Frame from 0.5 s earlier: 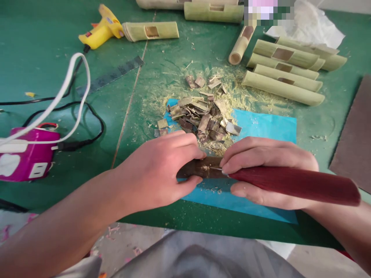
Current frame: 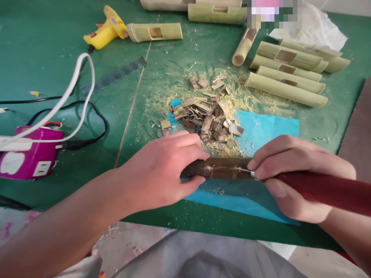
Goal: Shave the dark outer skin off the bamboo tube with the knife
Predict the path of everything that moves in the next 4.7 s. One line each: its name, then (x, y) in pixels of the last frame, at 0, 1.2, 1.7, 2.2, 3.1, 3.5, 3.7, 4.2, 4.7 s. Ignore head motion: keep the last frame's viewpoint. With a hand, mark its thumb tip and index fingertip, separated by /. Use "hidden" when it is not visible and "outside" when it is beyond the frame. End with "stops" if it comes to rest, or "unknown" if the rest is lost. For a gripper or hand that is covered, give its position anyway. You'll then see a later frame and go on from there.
red-handled carving knife: (313, 187) (290, 185) (301, 174) (300, 172) (297, 169) (289, 173) (289, 180) (302, 186) (286, 175)
right hand: (255, 175)/(253, 182) (244, 204)/(244, 180) (261, 167)/(256, 181) unknown

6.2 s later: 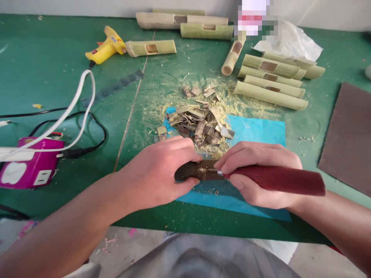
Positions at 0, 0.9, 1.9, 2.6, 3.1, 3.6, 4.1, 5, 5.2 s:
red-handled carving knife: (268, 178) (268, 178) (280, 177) (289, 176) (304, 174) (296, 174) (301, 176) (300, 176) (303, 171)
right hand: (229, 176)/(226, 182) (228, 177)/(224, 181) (235, 171)/(232, 177) (245, 165)/(241, 174) (259, 162)/(251, 175) (249, 168)/(244, 176) (251, 166)/(246, 174) (249, 168)/(247, 177) (257, 164)/(253, 175)

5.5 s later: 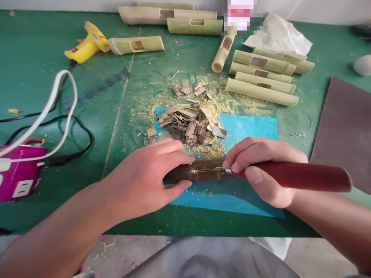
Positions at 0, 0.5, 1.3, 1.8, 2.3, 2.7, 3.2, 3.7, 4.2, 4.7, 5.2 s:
red-handled carving knife: (285, 175) (278, 181) (277, 178) (270, 174) (257, 176) (257, 180) (268, 181) (262, 175) (256, 175) (284, 182) (262, 179)
left hand: (188, 175)/(191, 170) (187, 175)/(190, 170) (187, 175)/(192, 171) (188, 174)/(193, 170) (187, 174)/(188, 175) (187, 174)/(191, 171) (189, 176)/(193, 172) (188, 176)/(190, 173) (188, 176)/(187, 176) (189, 175)/(194, 168) (187, 177)/(187, 177)
right hand: (238, 170)/(237, 179) (233, 173)/(230, 184) (231, 175)/(229, 181) (224, 181)/(222, 179) (216, 191)/(213, 181) (218, 176)/(216, 188) (227, 179)/(224, 185) (219, 181)/(216, 181) (215, 179)/(214, 182) (238, 177)/(233, 181) (218, 182)/(216, 183)

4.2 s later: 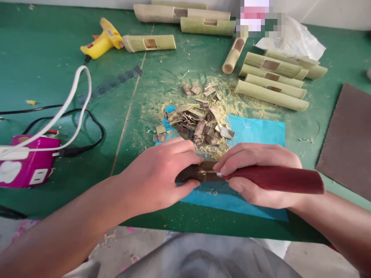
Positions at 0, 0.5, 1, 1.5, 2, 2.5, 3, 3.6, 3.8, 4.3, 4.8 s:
red-handled carving knife: (267, 178) (294, 186) (272, 182) (282, 183) (268, 182) (285, 185) (280, 182) (285, 188) (303, 182) (276, 177) (307, 172)
left hand: (195, 174)/(194, 174) (196, 174)/(201, 167) (194, 175)/(193, 175) (195, 175)/(199, 171) (195, 174)/(196, 173) (194, 174)/(197, 171) (195, 174)/(196, 173) (195, 175)/(197, 171) (195, 174)/(199, 168) (196, 174)/(200, 170) (197, 175)/(201, 164)
right hand: (225, 179)/(224, 182) (247, 179)/(243, 182) (228, 182)/(226, 183) (235, 183)/(234, 181) (226, 189)/(224, 183) (237, 176)/(233, 184) (234, 183)/(232, 182) (238, 175)/(235, 185) (254, 167)/(249, 180) (230, 175)/(229, 178) (262, 161)/(254, 173)

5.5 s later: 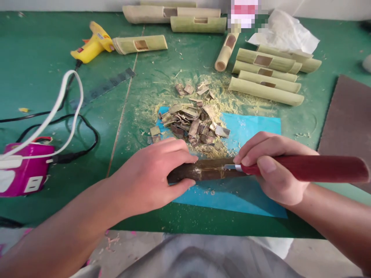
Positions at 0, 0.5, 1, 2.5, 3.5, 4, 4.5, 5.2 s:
red-handled carving knife: (299, 168) (292, 174) (296, 172) (205, 179) (173, 175) (181, 167) (180, 174) (170, 172)
dark-skinned bamboo tube: (208, 169) (208, 170) (208, 169) (223, 174) (213, 167) (216, 169) stops
left hand: (191, 175)/(196, 164) (191, 175)/(196, 165) (192, 175)/(196, 164) (225, 192)/(220, 167) (198, 182)/(196, 165) (201, 174)/(203, 167) (211, 181)/(214, 173) (202, 171)/(202, 172)
right hand: (250, 159)/(245, 171) (237, 165)/(236, 177) (243, 162)/(240, 175) (206, 170)/(215, 123) (217, 175)/(217, 159) (216, 179)/(216, 159) stops

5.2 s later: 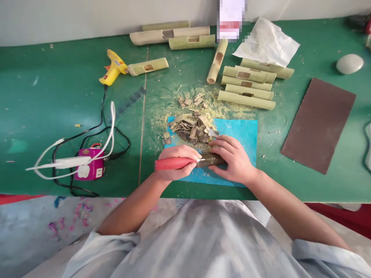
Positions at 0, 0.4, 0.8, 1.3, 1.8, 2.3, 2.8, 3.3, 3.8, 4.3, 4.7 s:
red-handled carving knife: (179, 163) (176, 167) (184, 169) (171, 172) (186, 169) (185, 171) (183, 172) (184, 171) (180, 173) (175, 170) (179, 171)
left hand: (198, 161)/(197, 162) (195, 166)/(196, 165) (203, 171)/(204, 166) (192, 167)/(192, 168) (205, 176)/(205, 167) (202, 168)/(203, 168) (202, 173)/(202, 168) (205, 175)/(204, 168) (201, 169)/(201, 170) (195, 166)/(194, 166) (199, 169)/(198, 169)

